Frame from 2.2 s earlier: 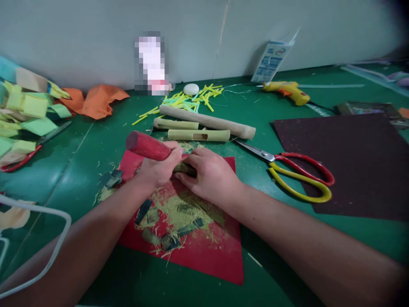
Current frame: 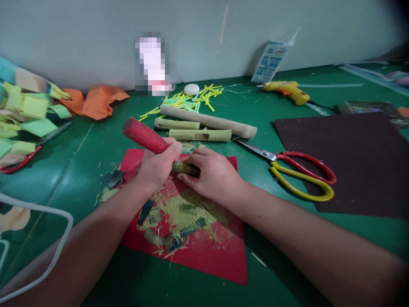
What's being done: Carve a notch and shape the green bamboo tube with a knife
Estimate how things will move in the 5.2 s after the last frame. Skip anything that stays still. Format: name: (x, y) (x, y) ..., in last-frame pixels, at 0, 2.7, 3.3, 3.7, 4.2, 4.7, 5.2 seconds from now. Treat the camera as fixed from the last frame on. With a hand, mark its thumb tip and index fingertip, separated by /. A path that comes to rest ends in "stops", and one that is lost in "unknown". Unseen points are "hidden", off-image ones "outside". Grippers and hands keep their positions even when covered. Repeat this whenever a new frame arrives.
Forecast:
red-handled carving knife: (155, 143) hidden (146, 178) (150, 172) (145, 156) (149, 159) (164, 168)
right hand: (181, 174)/(187, 172) (190, 171)/(184, 159) (187, 172)/(183, 160) (185, 173)/(186, 166) (185, 180)/(185, 173) (186, 180)/(186, 174) (186, 176)/(187, 171)

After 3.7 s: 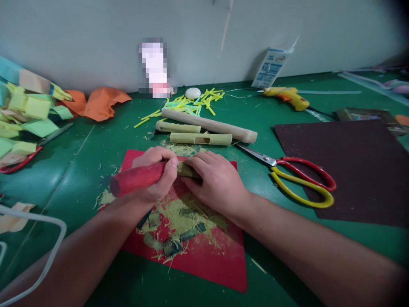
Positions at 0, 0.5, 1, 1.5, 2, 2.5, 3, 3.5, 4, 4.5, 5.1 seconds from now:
red-handled carving knife: (151, 175) (147, 159) (151, 162) (165, 171) (153, 156) (165, 160) (159, 160) (179, 176) (233, 114) (204, 144) (200, 148)
green bamboo tube: (192, 171) (190, 177) (189, 177) (192, 177) (192, 175) (193, 176) (189, 173) (189, 174) (190, 176) (188, 169) (182, 168)
left hand: (175, 159)/(175, 164) (168, 146)/(174, 164) (172, 151)/(173, 167) (186, 161)/(176, 173) (175, 158)/(171, 169) (183, 157)/(178, 168) (182, 149)/(178, 163) unknown
right hand: (186, 176)/(187, 169) (186, 183)/(186, 176) (186, 183)/(187, 177) (187, 179)/(188, 174) (185, 180)/(189, 177) (184, 180)/(189, 176) (187, 179)/(187, 171) (165, 185)/(166, 154) (215, 109)/(223, 105) (180, 146)/(189, 143) (177, 152)/(184, 158)

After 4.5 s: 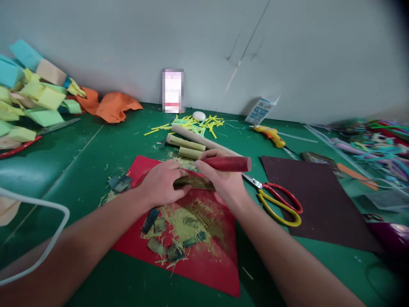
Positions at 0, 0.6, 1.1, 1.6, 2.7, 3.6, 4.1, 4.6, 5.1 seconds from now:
red-handled carving knife: (216, 164) (210, 166) (204, 158) (205, 158) (206, 165) (205, 160) (207, 158) (208, 157) (205, 159)
green bamboo tube: (193, 182) (188, 180) (185, 174) (188, 180) stops
right hand: (196, 162)/(202, 161) (190, 166)/(194, 172) (188, 164)/(193, 169) (190, 164)/(197, 170) (189, 166)/(194, 175) (189, 164)/(193, 172) stops

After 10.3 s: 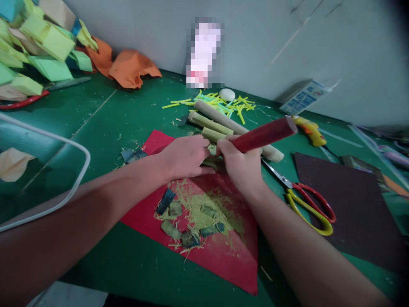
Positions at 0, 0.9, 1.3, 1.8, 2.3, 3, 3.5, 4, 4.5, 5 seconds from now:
red-handled carving knife: (247, 142) (250, 145) (252, 143) (254, 146) (254, 146) (252, 150) (253, 150) (251, 145) (254, 147) (261, 145)
left hand: (213, 170)/(203, 158) (213, 172)/(203, 159) (220, 179)/(210, 159) (224, 180)/(228, 131) (221, 186)/(227, 130) (218, 178)/(215, 147) (215, 176)/(206, 158) (219, 175)/(201, 160) stops
right hand: (222, 146)/(223, 155) (223, 137)/(226, 148) (226, 141)/(225, 152) (228, 143)/(229, 151) (228, 142)/(229, 151) (227, 142)/(228, 150) (227, 142)/(229, 152) (227, 137)/(227, 150) (230, 144)/(228, 154) (240, 139)/(235, 148)

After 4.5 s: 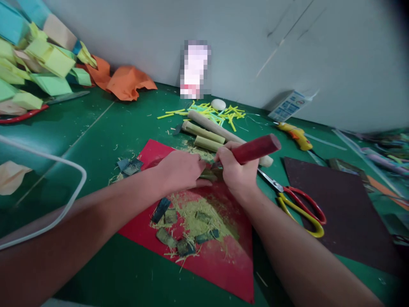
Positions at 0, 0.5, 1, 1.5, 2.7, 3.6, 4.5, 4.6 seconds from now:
right hand: (221, 151)/(219, 162) (230, 147)/(226, 156) (221, 151)/(219, 162) (214, 156)/(214, 168) (219, 158)/(220, 169) stops

